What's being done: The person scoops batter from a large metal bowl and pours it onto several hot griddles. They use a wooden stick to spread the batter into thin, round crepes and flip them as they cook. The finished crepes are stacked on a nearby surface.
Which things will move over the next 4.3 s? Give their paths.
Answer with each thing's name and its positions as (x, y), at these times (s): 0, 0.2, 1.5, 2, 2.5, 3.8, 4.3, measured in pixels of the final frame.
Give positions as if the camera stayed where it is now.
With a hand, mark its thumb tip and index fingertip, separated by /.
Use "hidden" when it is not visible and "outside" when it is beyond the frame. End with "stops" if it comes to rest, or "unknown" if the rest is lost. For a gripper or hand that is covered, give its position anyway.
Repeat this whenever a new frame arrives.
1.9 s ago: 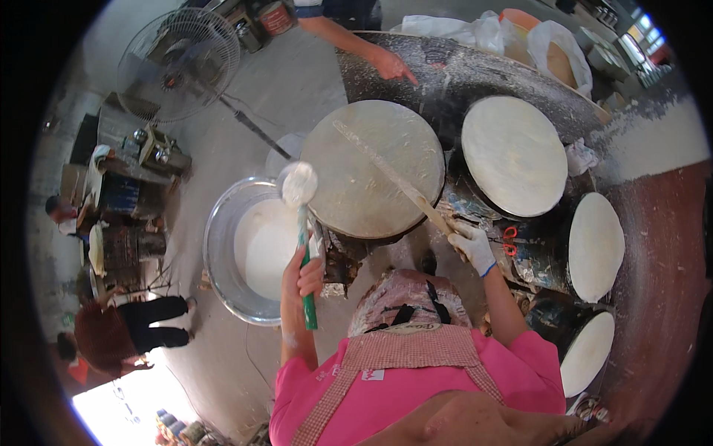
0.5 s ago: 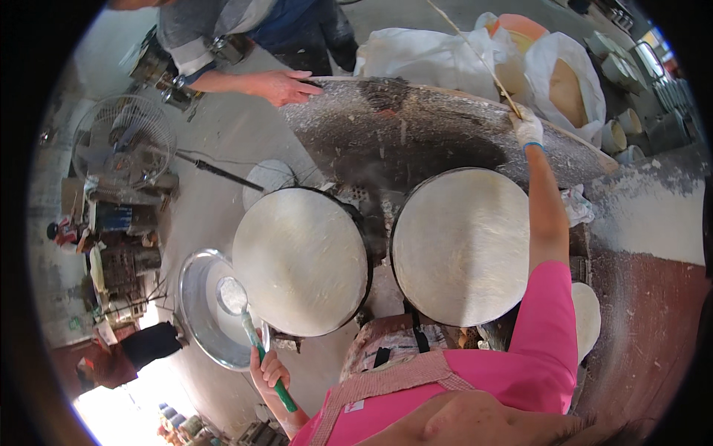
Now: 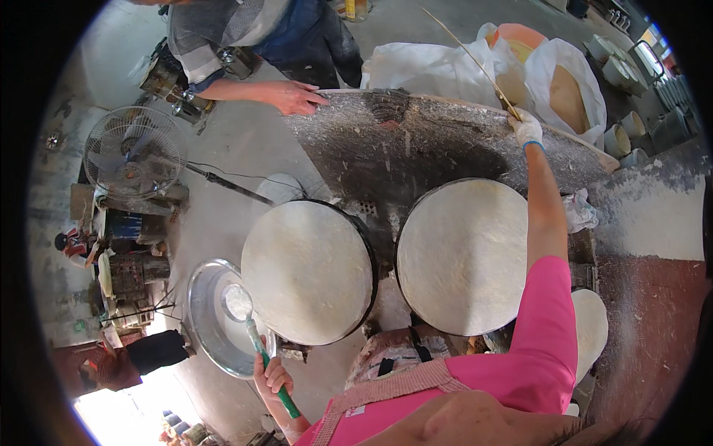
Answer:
metal ladle with green handle: (256, 338) (257, 337) (259, 344) (273, 318) (276, 336) (410, 411) (398, 391)
long flat wooden stick: (476, 62) (475, 64) (517, 79) (536, 231) (540, 232) (609, 340) (641, 335)
thin round crepe: (589, 331) (589, 331) (589, 331) (589, 331) (589, 331) (589, 331) (573, 340)
left hand: (255, 356)/(264, 337) (258, 355)/(266, 336) (260, 362)/(267, 344) (270, 337)/(279, 320) (273, 352)/(282, 353) (396, 418)/(411, 414) (387, 400)/(400, 395)
right hand: (510, 118)/(510, 110) (510, 118)/(511, 110) (524, 149)/(526, 146) (528, 275)/(525, 275) (523, 260)/(522, 260) (578, 351)/(578, 352) (595, 365)/(596, 361)

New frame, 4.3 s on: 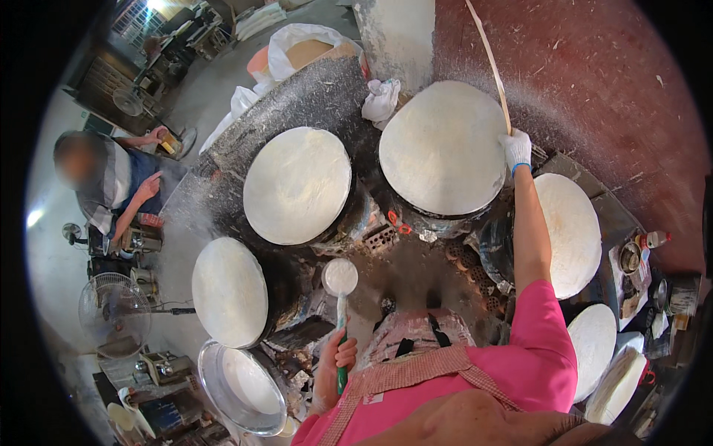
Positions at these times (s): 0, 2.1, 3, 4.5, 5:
metal ladle with green handle: (341, 316) (479, 364) (471, 406) (494, 388) (486, 391)
long flat wooden stick: (496, 72) (621, 369) outside (625, 393) (609, 375)
thin round crepe: (443, 147) (621, 404) (618, 402) hidden hidden
thin round crepe: hidden outside (527, 430) (626, 411) (624, 391)
left hand: (340, 331)/(348, 319) (472, 372)/(480, 365) (460, 410)/(469, 407) (484, 394)/(493, 390) (474, 400)/(483, 394)
right hand: (501, 136)/(503, 136) (606, 396)/(607, 396) outside (622, 413)/(621, 415) (603, 401)/(603, 400)

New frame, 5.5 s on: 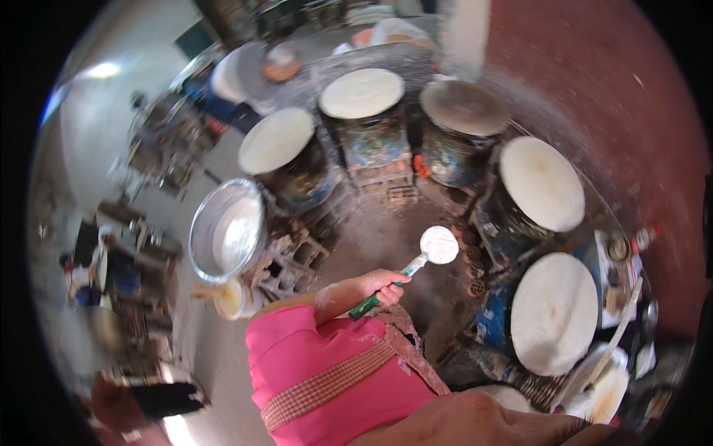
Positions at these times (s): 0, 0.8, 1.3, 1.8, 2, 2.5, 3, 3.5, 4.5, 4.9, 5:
metal ladle with green handle: (410, 269) (245, 270) (208, 240) (157, 206) (184, 222) (216, 189) (425, 348) (499, 428) (471, 346) (465, 346) (464, 348)
long flat wooden stick: (616, 334) (256, 229) (245, 232) (207, 190) (237, 211) (281, 205) (410, 400) outside outside outside (479, 436)
left hand: (406, 278)/(408, 278) (249, 269)/(249, 271) (210, 239)/(210, 243) (160, 217)/(162, 210) (183, 228)/(185, 225) (213, 203)/(220, 193) (418, 345)/(426, 355) (489, 417)/(504, 423) (448, 340)/(474, 340) (442, 342)/(469, 341) (439, 345)/(466, 343)
right hand: (587, 379)/(590, 384) (263, 221)/(272, 219) (264, 239)/(270, 234) (241, 210)/(245, 208) (265, 222)/(269, 219) (296, 254)/(306, 258) (352, 436)/(354, 440) outside outside outside (435, 442)/(439, 441)

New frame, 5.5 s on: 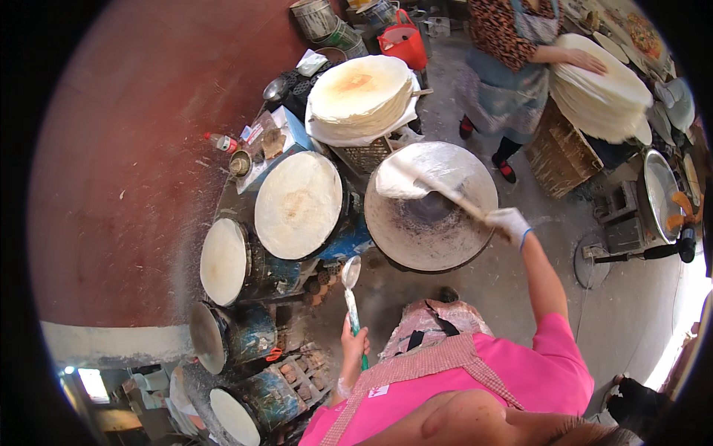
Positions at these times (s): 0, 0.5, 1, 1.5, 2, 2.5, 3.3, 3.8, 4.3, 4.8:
metal ladle with green handle: (352, 307) (351, 317) (348, 324) (350, 338) (352, 352) (343, 361) (321, 364) (330, 355) (348, 349) (365, 342)
long flat wooden stick: (446, 192) (440, 175) (426, 198) (432, 212) (439, 219) (448, 232) (463, 256) (424, 257) (489, 236) (470, 170)
left hand: (366, 331)/(350, 312) (368, 338)/(353, 323) (365, 345)/(350, 332) (368, 356)/(352, 345) (371, 368)/(355, 359) (361, 379)/(346, 369) (332, 381)/(323, 365) (338, 378)/(334, 356) (354, 373)/(352, 353) (374, 369)/(369, 347)
right hand: (487, 221)/(486, 217) (480, 195)/(477, 194) (474, 198)/(468, 193) (485, 200)/(484, 199) (494, 197)/(490, 196) (509, 214)/(504, 210) (473, 301)/(478, 295) (463, 292)/(466, 285) (504, 277)/(507, 272) (491, 197)/(494, 196)

